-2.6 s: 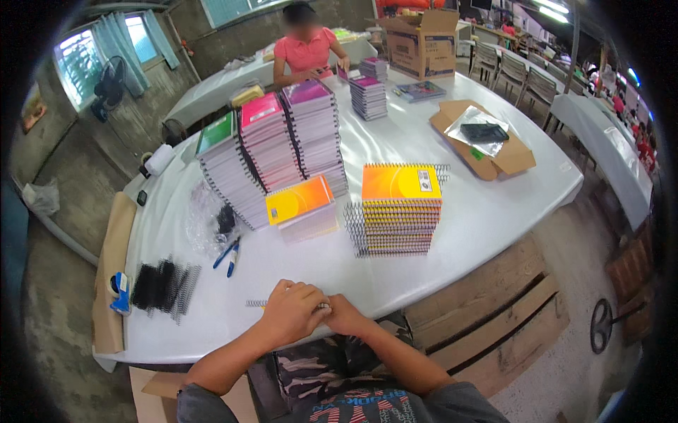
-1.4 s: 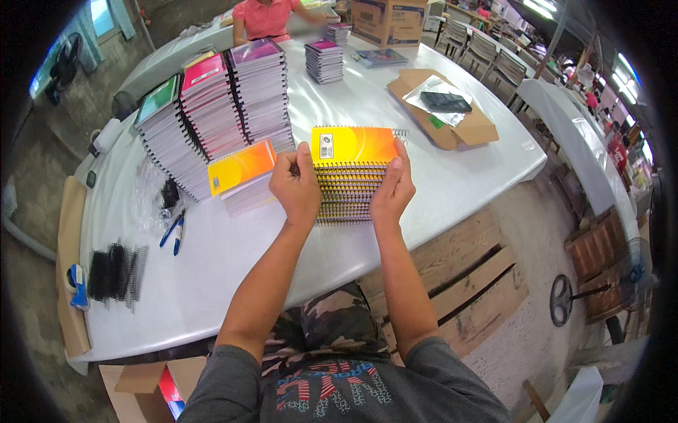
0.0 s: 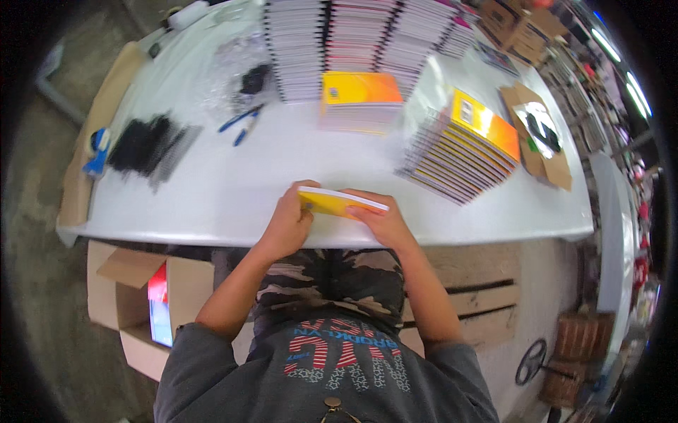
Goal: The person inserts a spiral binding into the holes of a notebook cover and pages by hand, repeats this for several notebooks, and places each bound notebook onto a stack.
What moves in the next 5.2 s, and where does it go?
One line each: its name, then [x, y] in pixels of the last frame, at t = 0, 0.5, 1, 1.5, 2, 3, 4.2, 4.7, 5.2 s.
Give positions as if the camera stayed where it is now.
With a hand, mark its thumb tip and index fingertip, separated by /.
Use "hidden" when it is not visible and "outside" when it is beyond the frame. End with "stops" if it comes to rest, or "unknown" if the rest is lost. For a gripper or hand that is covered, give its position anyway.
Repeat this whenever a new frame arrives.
yellow-orange notebook: [339, 202] [333, 198] [329, 194] [343, 196] [348, 195] [345, 191] [328, 217] [343, 210] [319, 233]
black spiral coil: hidden hidden hidden hidden hidden [271, 172] [281, 183] [292, 168] [262, 203]
black spiral coil: hidden hidden hidden hidden hidden [272, 217] [265, 187] [263, 164] [261, 145]
bunch of black spiral coils: [175, 154] [175, 154] [175, 154] [174, 151] [186, 149] [191, 155] stops
left hand: [303, 206]/[306, 187] [306, 238]/[308, 224] [304, 269]/[304, 249] [180, 137]/[170, 130] [199, 137]/[194, 135] [304, 171]/[303, 161] [306, 251]/[301, 201] [272, 172]/[248, 143] [307, 283]/[297, 229]
right hand: [346, 213]/[340, 196] [345, 203]/[338, 186] [344, 201]/[337, 183] [357, 205]/[354, 188] [359, 202]/[356, 186] [356, 202]/[350, 186] [344, 229]/[331, 210] [354, 218]/[349, 197] [328, 236]/[313, 217]

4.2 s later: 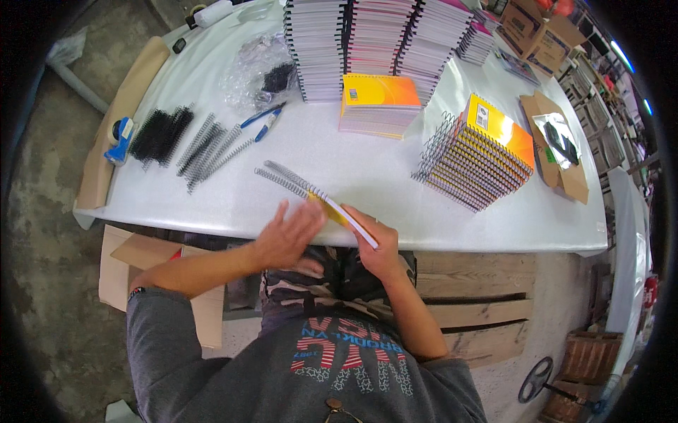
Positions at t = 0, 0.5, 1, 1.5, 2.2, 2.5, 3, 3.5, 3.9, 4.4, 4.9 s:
yellow-orange notebook: [343, 217] [357, 210] [333, 232] [331, 229] [317, 214] [313, 206] [314, 209] [318, 205] [320, 206] [346, 203] [416, 202]
black spiral coil: [299, 181] [309, 168] [280, 199] [286, 192] [298, 197] [303, 192] [305, 201] [310, 198] [312, 196] [342, 194] [421, 184]
black spiral coil: [284, 184] [283, 163] [282, 144] stops
left hand: [320, 250]/[318, 199] [291, 170]/[269, 141] [319, 281]/[312, 226] [331, 267]/[318, 204] [343, 267]/[335, 209] [340, 265]/[338, 214] [341, 214]/[344, 202] [342, 219]/[348, 206] [345, 222]/[348, 215] [382, 218]/[382, 208] [436, 204]/[446, 191]
right hand: [358, 230]/[346, 210] [368, 219]/[364, 198] [342, 235]/[328, 216] [333, 239]/[322, 216] [329, 229]/[326, 199] [325, 223]/[323, 197] [326, 215]/[323, 204] [327, 217]/[326, 208] [327, 217]/[326, 208] [360, 215]/[360, 199] [426, 203]/[433, 183]

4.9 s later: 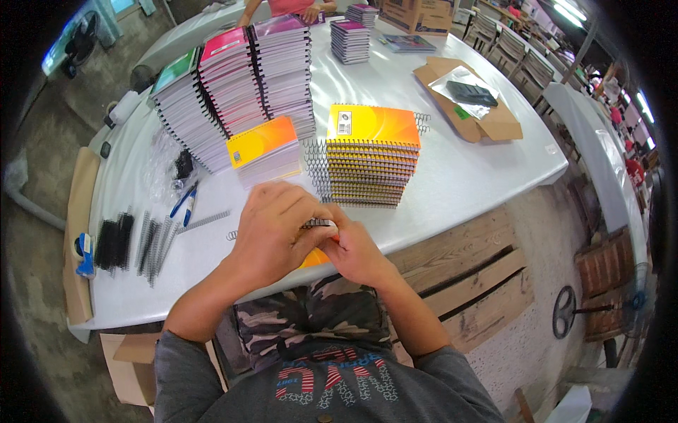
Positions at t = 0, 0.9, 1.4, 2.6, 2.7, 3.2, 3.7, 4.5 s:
yellow-orange notebook: [297, 239] [372, 123] stops
yellow-orange notebook: [262, 142] [262, 142] [260, 141] [281, 226] [282, 226] [280, 228] [290, 219] [274, 251]
black spiral coil: [282, 226] [381, 106] [375, 103] hidden hidden hidden hidden hidden
black spiral coil: [203, 221] [203, 221] [203, 221] [208, 251] [208, 250] [224, 224] [243, 184] [216, 242]
left hand: [319, 231]/[321, 216] [329, 116]/[325, 130] [256, 170]/[256, 154] [238, 224]/[235, 225] [237, 221]/[235, 223] [244, 224]/[244, 210] [237, 245]/[225, 222] [238, 253]/[236, 235]
right hand: [316, 232]/[316, 210] [420, 131]/[416, 121] [378, 196]/[381, 176] [291, 231]/[285, 216] [291, 231]/[286, 216] [290, 236]/[282, 220] [299, 227]/[294, 211] [283, 255]/[272, 241]

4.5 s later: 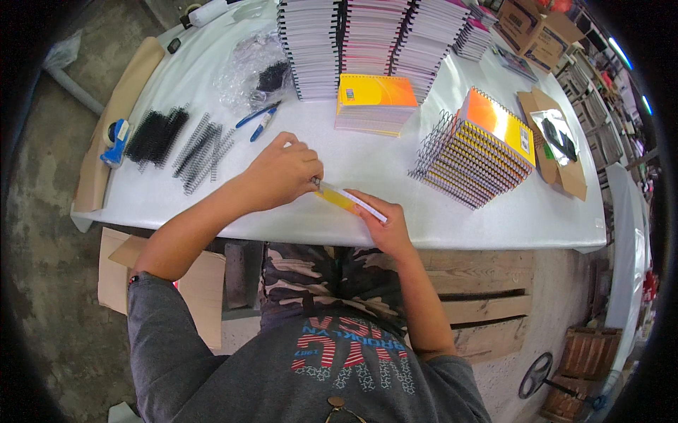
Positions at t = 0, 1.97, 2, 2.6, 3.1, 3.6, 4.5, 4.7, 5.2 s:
yellow-orange notebook: [350, 202] [314, 214] [316, 210] [315, 203] [314, 197] [312, 199] [504, 124] stops
black spiral coil: [291, 169] [292, 192] [301, 194] [311, 194] [313, 190] [312, 193] [515, 116] stops
left hand: [312, 190]/[319, 170] [339, 273]/[328, 219] [340, 271]/[329, 214] [328, 220]/[342, 204] [337, 213]/[339, 203] [341, 210]/[344, 202] [474, 107]/[466, 92] [460, 93]/[449, 109] [399, 83]/[392, 71]
right hand: [357, 210]/[351, 191] [324, 232]/[315, 205] [324, 230]/[316, 202] [321, 218]/[320, 203] [319, 210]/[319, 200] [324, 212]/[322, 205] [533, 159]/[536, 138] [533, 159]/[530, 143] [538, 186]/[553, 175]

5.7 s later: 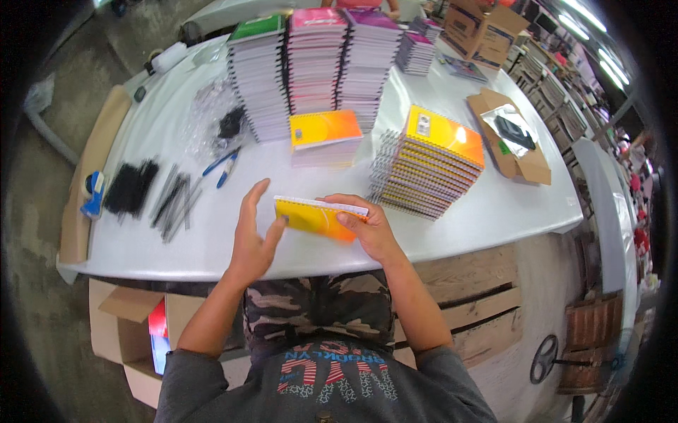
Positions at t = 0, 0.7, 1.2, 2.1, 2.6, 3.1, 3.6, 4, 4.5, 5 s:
yellow-orange notebook: [320, 217] [311, 226] [312, 223] [309, 224] [311, 222] [312, 225] [310, 227] [311, 225] [313, 230] [303, 256]
black spiral coil: hidden [169, 199] [165, 192] [244, 231] [244, 214] [255, 206] [236, 229] [232, 219] [254, 215] [256, 222]
left hand: [282, 220]/[278, 191] [189, 193]/[180, 196] [179, 178]/[175, 182] [265, 195]/[265, 220] [262, 203]/[265, 190] [214, 190]/[212, 182] [268, 211]/[274, 213] [272, 217]/[276, 200] [277, 227]/[279, 205] [293, 267]/[259, 213]
right hand: [337, 216]/[326, 199] [319, 230]/[312, 217] [321, 229]/[314, 214] [321, 230]/[313, 216] [322, 228]/[315, 214] [322, 230]/[315, 217] [320, 234]/[311, 220] [320, 231]/[311, 216] [320, 235]/[310, 220] [311, 258]/[296, 243]

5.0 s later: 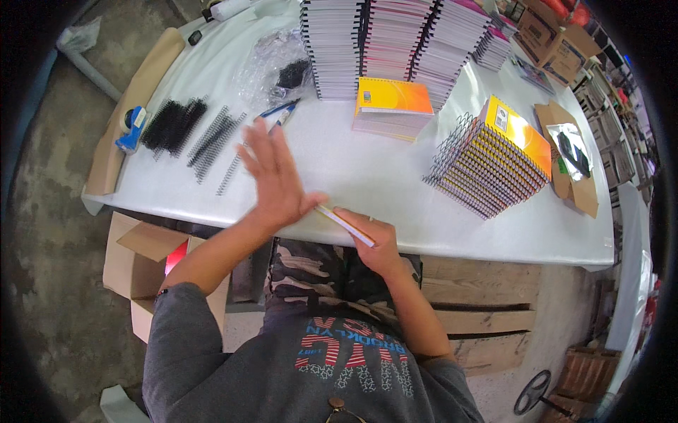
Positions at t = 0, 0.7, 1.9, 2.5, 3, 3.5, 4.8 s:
yellow-orange notebook: [345, 225] [338, 219] [330, 197] [327, 200] [529, 60] [516, 130] [516, 129]
yellow-orange notebook: [394, 96] [394, 96] [394, 96] [394, 96] [394, 96] [394, 96] [352, 192]
black spiral coil: [302, 179] [303, 190] [326, 188] [322, 194] [434, 150] [525, 120] [522, 114]
left hand: [331, 234]/[308, 171] [338, 276]/[331, 211] [350, 217]/[357, 205] [350, 217]/[358, 201] [526, 97]/[520, 73] [489, 108]/[478, 105] [311, 181]/[308, 156]
right hand: [353, 229]/[341, 210] [338, 233]/[328, 207] [334, 210]/[333, 205] [337, 214]/[336, 201] [565, 158]/[572, 157] [544, 160]/[539, 152] [374, 194]/[369, 175]

